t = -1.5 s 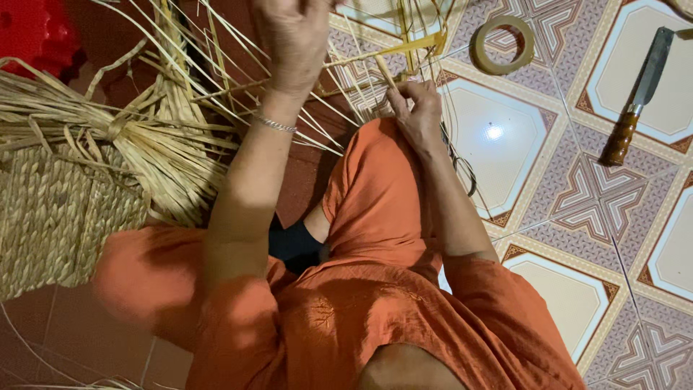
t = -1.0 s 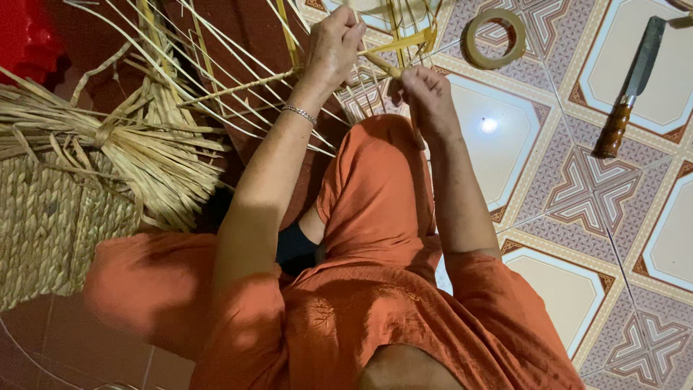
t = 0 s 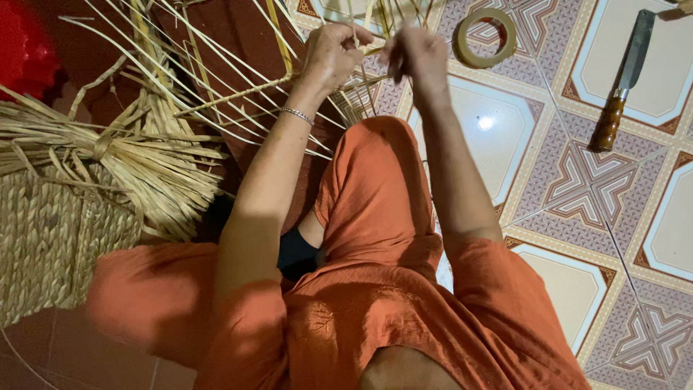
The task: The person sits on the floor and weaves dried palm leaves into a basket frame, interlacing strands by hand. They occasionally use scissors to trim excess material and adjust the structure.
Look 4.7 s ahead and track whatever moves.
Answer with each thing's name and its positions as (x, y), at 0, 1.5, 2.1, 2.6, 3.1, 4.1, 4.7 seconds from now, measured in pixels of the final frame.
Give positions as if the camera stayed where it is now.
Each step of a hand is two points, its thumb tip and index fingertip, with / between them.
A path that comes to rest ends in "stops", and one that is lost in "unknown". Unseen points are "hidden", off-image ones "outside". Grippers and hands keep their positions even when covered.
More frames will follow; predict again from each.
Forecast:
flat dried palm leaf strip: (379, 46) (371, 80) (388, 86) (381, 33) (381, 28) (381, 19) (395, 26)
left hand: (360, 53)/(366, 44) (348, 75)/(363, 43) (361, 67)/(366, 36) (359, 66)/(358, 30) (364, 62)/(369, 54) (367, 60)/(373, 47) (371, 56)/(370, 60)
right hand: (401, 25)/(388, 43) (372, 71)/(376, 75) (394, 87)/(391, 58) (394, 14)/(395, 12) unknown

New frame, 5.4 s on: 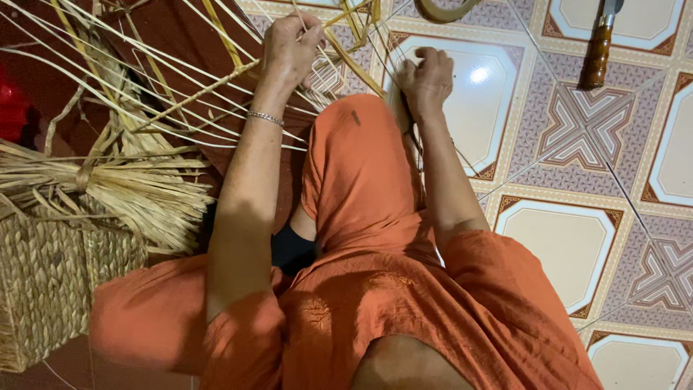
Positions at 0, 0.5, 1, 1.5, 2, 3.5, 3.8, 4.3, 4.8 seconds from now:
yellow wire basket frame with strands: (234, 46) (234, 41) (224, 57) (224, 57) (224, 57) (228, 54) stops
flat dried palm leaf strip: (353, 63) (353, 63) (353, 63) (353, 63) (353, 63) (316, 57) (359, 70) (328, 37) (326, 57)
thin pale weaving strand: (412, 65) (430, 32) (388, 83) (319, 67) (269, 62) (303, 13) (303, 6) (307, 10) (315, 11)
left hand: (318, 27)/(321, 32) (320, 31)/(309, 8) (357, 62)/(357, 46) (278, 35)/(284, 26) (150, 5)/(168, 10) (310, 8)/outside (314, 14)/outside (324, 26)/(314, 24) (324, 30)/(326, 30)
right hand: (408, 63)/(414, 61) (428, 51)/(436, 53) (387, 79)/(400, 78) (354, 92)/(349, 90) (353, 64)/(350, 62) (339, 65)/(347, 71) (357, 37)/(349, 43) (353, 25)/(340, 39) (333, 61)/(337, 51)

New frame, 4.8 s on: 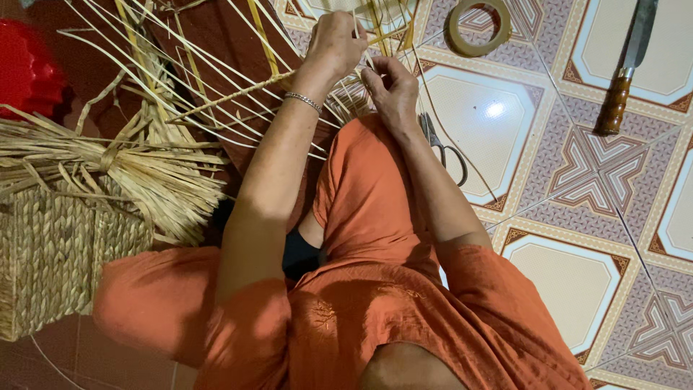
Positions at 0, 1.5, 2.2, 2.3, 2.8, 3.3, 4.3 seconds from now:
flat dried palm leaf strip: (370, 65) (381, 85) (362, 96) (362, 96) (363, 97) (371, 112) (391, 104)
left hand: (361, 43)/(364, 42) (351, 67)/(358, 31) (359, 95)/(359, 93) (358, 93)/(360, 98) (362, 89)/(357, 95) (338, 90)/(341, 98) (343, 67)/(339, 64)
right hand: (367, 72)/(372, 63) (373, 61)/(376, 61) (368, 91)/(374, 78) (367, 92)/(374, 80) (370, 98)/(381, 94) (397, 78)/(400, 67) (366, 82)/(371, 74)

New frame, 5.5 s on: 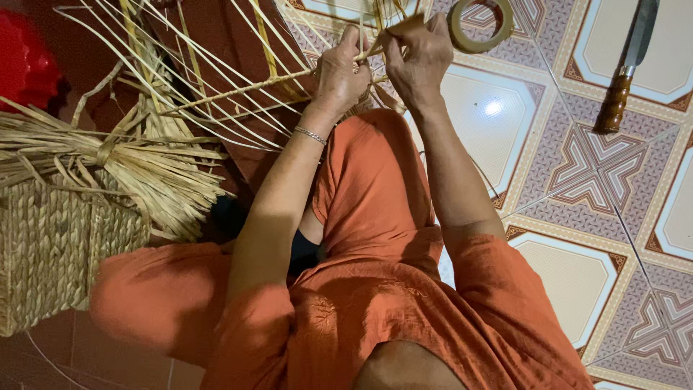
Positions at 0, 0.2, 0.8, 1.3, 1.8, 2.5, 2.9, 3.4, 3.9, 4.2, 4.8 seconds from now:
yellow wire basket frame with strands: (272, 56) (271, 54) (271, 54) (273, 53) (273, 52) (276, 52) (280, 57) (270, 66) (274, 71) (276, 65) (272, 55)
flat dried palm leaf strip: (398, 30) (389, 12) (393, 56) (409, 33) (402, 18) (398, 53) hidden hidden hidden hidden (407, 75)
left hand: (363, 62)/(363, 43) (367, 62)/(364, 43) (365, 62)/(370, 52) (371, 61)/(367, 37) (375, 55)/(377, 45) (366, 45)/(360, 26) (283, 66)/(285, 50) (300, 122)/(306, 113) (300, 120)/(326, 87) (333, 111)/(349, 78) (365, 58)/(373, 49)
right hand: (388, 33)/(388, 35) (384, 29)/(386, 31) (388, 77)/(397, 62) (408, 34)/(420, 35) (394, 13)/outside (383, 63)/(393, 67) (381, 62)/(388, 66) (393, 73)/(392, 75) (390, 78)/(392, 81) (392, 77)/(393, 80) (412, 88)/(408, 91)

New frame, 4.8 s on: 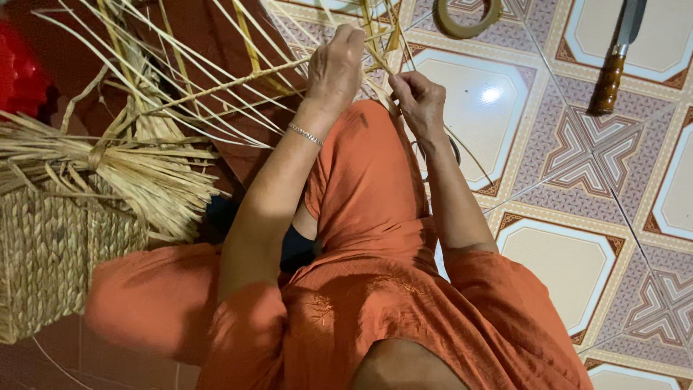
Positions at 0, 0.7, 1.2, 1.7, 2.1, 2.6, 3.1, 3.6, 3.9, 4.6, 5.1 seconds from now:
flat dried palm leaf strip: (379, 60) (399, 54) (399, 54) (399, 54) (399, 54) (372, 54) (371, 49) (367, 5) outside outside outside
thin pale weaving strand: hidden (438, 66) (446, 61) (396, 69) (338, 34) (350, 41) (348, 36) (343, 9) (347, 8) hidden hidden
left hand: (349, 49)/(357, 40) (348, 39)/(357, 34) (373, 36)/(376, 23) (345, 14)/(350, 14) outside outside/(336, 7) (355, 17)/(350, 22) (366, 36)/(360, 21) (363, 37)/(364, 23) (370, 37)/(364, 39) (361, 43)/(359, 35)
right hand: (398, 78)/(395, 82) (432, 76)/(434, 77) (447, 70)/(445, 66) (407, 62)/(401, 64) (369, 63)/(373, 53) (380, 69)/(383, 67) (383, 64)/(386, 68) (389, 6)/(379, 23) (417, 16)/(393, 26) (366, 64)/(373, 60) (362, 66)/(376, 59)

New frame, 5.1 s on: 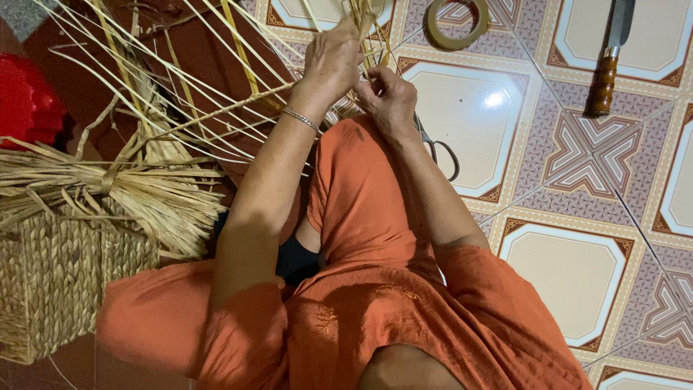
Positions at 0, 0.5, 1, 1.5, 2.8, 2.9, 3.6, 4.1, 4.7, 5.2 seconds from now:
flat dried palm leaf strip: (363, 22) (361, 77) (369, 54) (360, 30) (368, 44) (369, 44) (378, 63) (376, 59) (376, 61) (370, 35)
thin pale weaving strand: hidden (342, 31) (345, 33) (352, 34) (359, 25) (360, 25) (358, 21) (353, 27) stops
left hand: (354, 60)/(351, 52) (361, 53)/(360, 43) (357, 66)/(364, 37) (363, 60)/(367, 40) (372, 58)/(371, 36) (371, 58)/(372, 40) (367, 55)/(370, 64) (370, 46)/(366, 56) stops
right hand: (356, 82)/(369, 74) (362, 82)/(368, 80) (397, 59)/(394, 42) (367, 18)/(372, 20) (373, 26)/(384, 25) (373, 25)/(384, 23) (373, 70)/(384, 60) (378, 59)/(383, 56) (382, 61)/(384, 55) (379, 31)/(390, 35)

